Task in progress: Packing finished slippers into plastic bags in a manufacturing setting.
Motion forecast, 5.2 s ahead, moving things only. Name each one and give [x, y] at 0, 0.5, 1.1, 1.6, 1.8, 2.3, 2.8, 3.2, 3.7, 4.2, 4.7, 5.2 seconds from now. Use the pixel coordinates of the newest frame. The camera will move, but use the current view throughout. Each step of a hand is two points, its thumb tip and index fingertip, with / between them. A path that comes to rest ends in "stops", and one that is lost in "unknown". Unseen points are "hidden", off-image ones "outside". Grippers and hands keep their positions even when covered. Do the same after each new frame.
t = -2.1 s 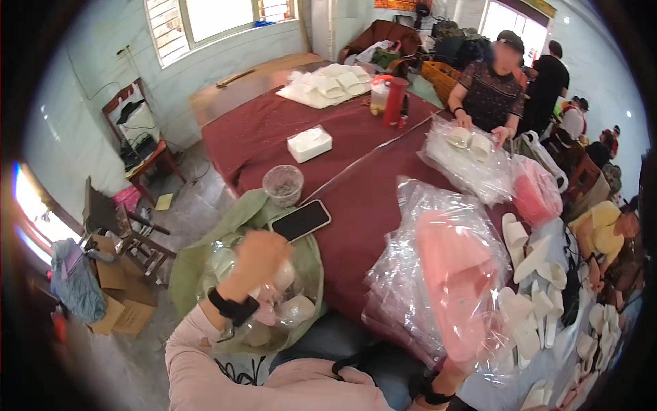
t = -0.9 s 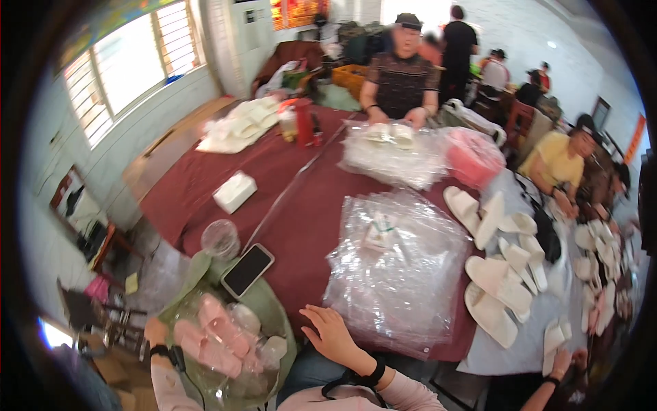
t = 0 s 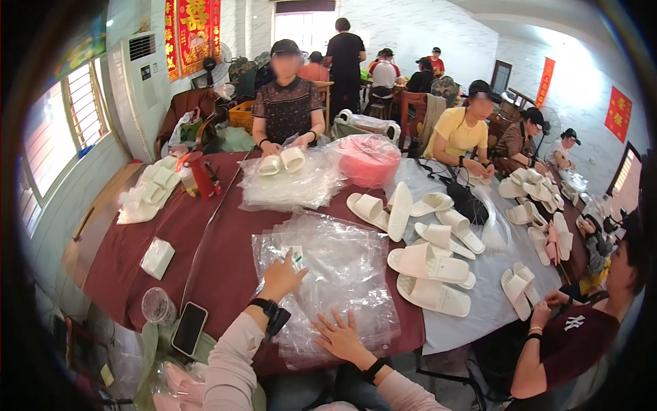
white label pack with green band: [293, 258] [290, 240] [277, 247] stops
left hand: [305, 272]/[288, 252] [286, 255]/[290, 240] [309, 318]/[310, 299] [315, 331]/[316, 319] [313, 331]/[312, 320] [312, 333]/[307, 330] [317, 333]/[313, 327] stops
right hand: [317, 340]/[315, 322] [319, 345]/[313, 328] [314, 344]/[308, 327] [332, 330]/[334, 319] [344, 328]/[346, 320] [347, 330]/[348, 322] [371, 317]/[370, 296] [369, 318]/[370, 301] [373, 316]/[379, 296] [393, 321]/[382, 315] [390, 319]/[391, 312] [413, 312]/[422, 301]

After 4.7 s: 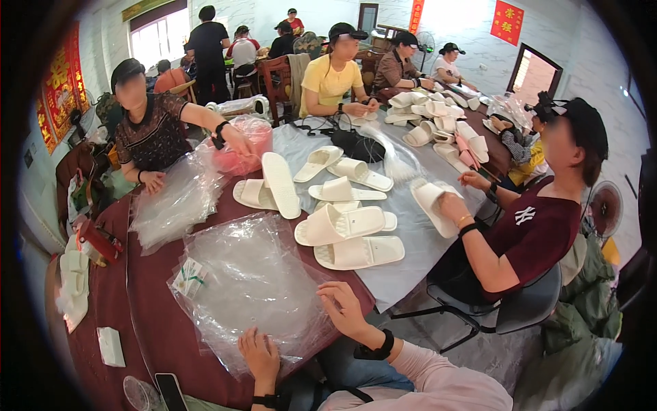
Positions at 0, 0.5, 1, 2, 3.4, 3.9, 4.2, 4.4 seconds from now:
pair of white slippers: [436, 203] [436, 203] [351, 196] [344, 168] [274, 319] stops
right hand: [325, 298]/[321, 292] [348, 277]/[352, 263] [360, 228]/[373, 211] [379, 198]/[380, 187] [315, 346]/[306, 341] [301, 339]/[294, 328] [278, 332]/[269, 325] [277, 334]/[266, 329]

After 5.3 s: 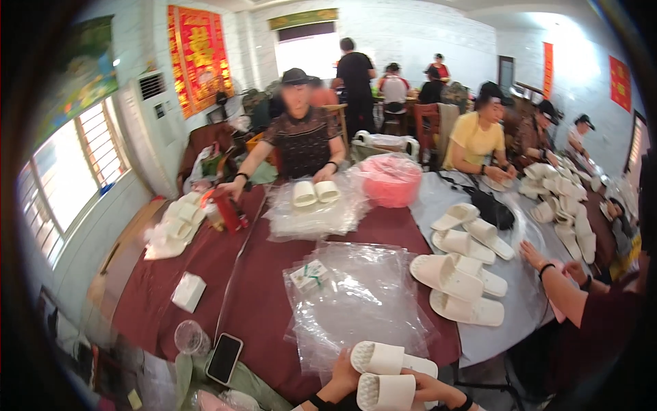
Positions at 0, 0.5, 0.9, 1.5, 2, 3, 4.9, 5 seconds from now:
pair of white slippers: [390, 376] [394, 367] [392, 369] [402, 374] [407, 361] [383, 327] stops
clear plastic bag: hidden hidden [358, 311] [360, 326] [367, 325] [386, 325] [393, 342] [394, 343]
left hand: [373, 366]/[368, 347] [379, 366]/[375, 349] [376, 366]/[372, 350] [355, 351]/[348, 346] [358, 361]/[361, 343] [401, 390]/[415, 378] outside/[119, 382] outside/[120, 383]
right hand: [401, 394]/[390, 375] [417, 399]/[405, 378] [401, 390]/[385, 370] [407, 394]/[400, 374] [401, 381]/[396, 365] [370, 350]/[375, 344] [385, 361]/[385, 344] [385, 361]/[385, 343]

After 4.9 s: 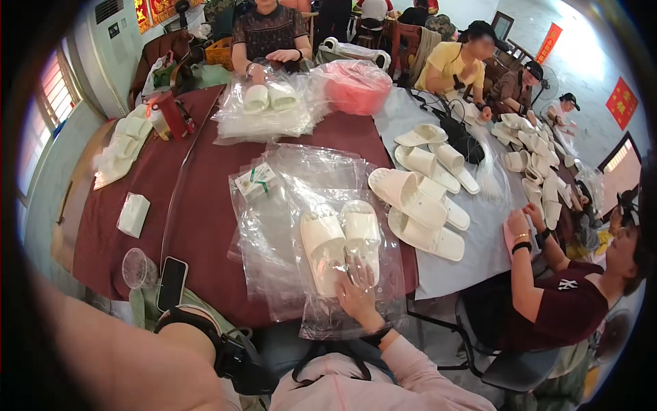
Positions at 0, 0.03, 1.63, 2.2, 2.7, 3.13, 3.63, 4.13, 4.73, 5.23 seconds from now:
pair of white slippers: [341, 245] [341, 245] [339, 246] [339, 242] [338, 245] [341, 243] [340, 245] [373, 229] [252, 326] [169, 376]
clear plastic bag: [347, 262] [347, 263] [346, 261] [348, 254] [344, 257] [345, 258] [340, 253] [374, 236] [273, 320] [189, 387]
green woven sack: [169, 308] [169, 308] [169, 308] [169, 308] [169, 308] [169, 308] [169, 308] [169, 308] [197, 347] [195, 363]
right hand: [338, 284]/[338, 264] [338, 284]/[338, 263] [335, 283]/[336, 262] [332, 286]/[335, 263] [325, 296]/[332, 266] [333, 293]/[343, 268] [350, 305]/[383, 276] [399, 250]/[403, 244] [301, 329]/[290, 319] [229, 372]/[207, 364]

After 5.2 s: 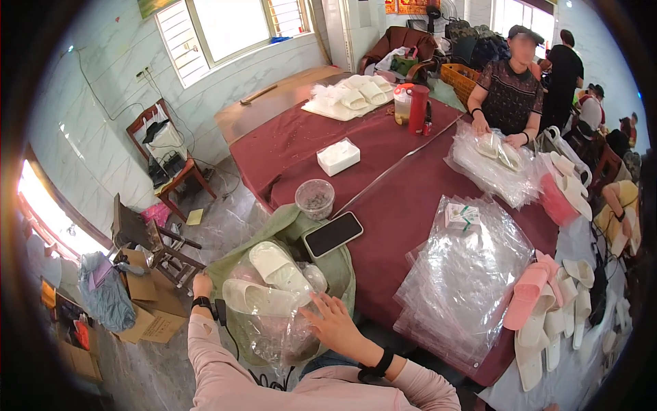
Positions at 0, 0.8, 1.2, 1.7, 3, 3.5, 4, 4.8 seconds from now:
pair of white slippers: [267, 283] [285, 280] [298, 272] [286, 259] hidden hidden hidden hidden
clear plastic bag: [272, 303] [287, 300] [301, 288] [302, 273] hidden hidden hidden hidden
pair of pink slippers: [532, 290] [532, 290] [532, 290] [532, 290] [532, 290] [548, 296] [541, 291] [518, 302]
green woven sack: [277, 288] [291, 283] [291, 283] [291, 283] [291, 283] hidden hidden hidden
left hand: [218, 267]/[216, 274] [286, 302]/[295, 273] [283, 263]/[295, 253] [272, 248]/[269, 240] [413, 308]/[428, 291] [432, 317]/[446, 304] [432, 316]/[444, 302] [434, 320]/[448, 305]
right hand: [317, 324]/[310, 305] [333, 336]/[332, 333] [340, 344]/[342, 343] [334, 341]/[327, 331] [419, 336]/[425, 325] [503, 327]/[523, 326] [517, 308]/[516, 305] [503, 333]/[502, 320]

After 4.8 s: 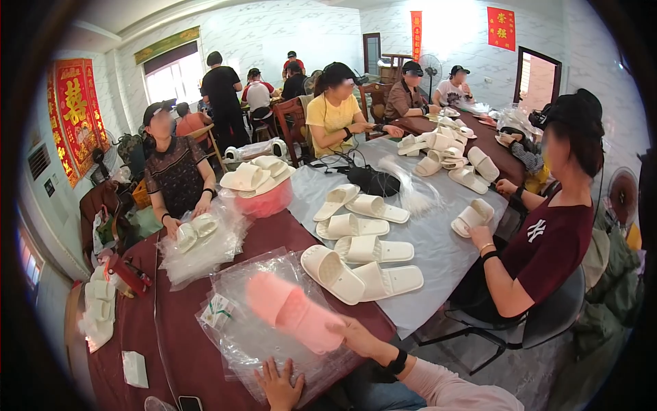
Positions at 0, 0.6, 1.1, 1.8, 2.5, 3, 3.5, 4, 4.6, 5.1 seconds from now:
pair of pink slippers: [294, 311] [288, 348] [285, 346] [282, 347] [289, 348] [314, 341] [317, 343] [317, 343] [317, 343] hidden
right hand: [328, 325]/[318, 320] [314, 360]/[309, 354] [314, 360]/[310, 346] [283, 359]/[275, 354] [290, 368]/[278, 350] [306, 366]/[311, 348] [311, 363]/[313, 347] stops

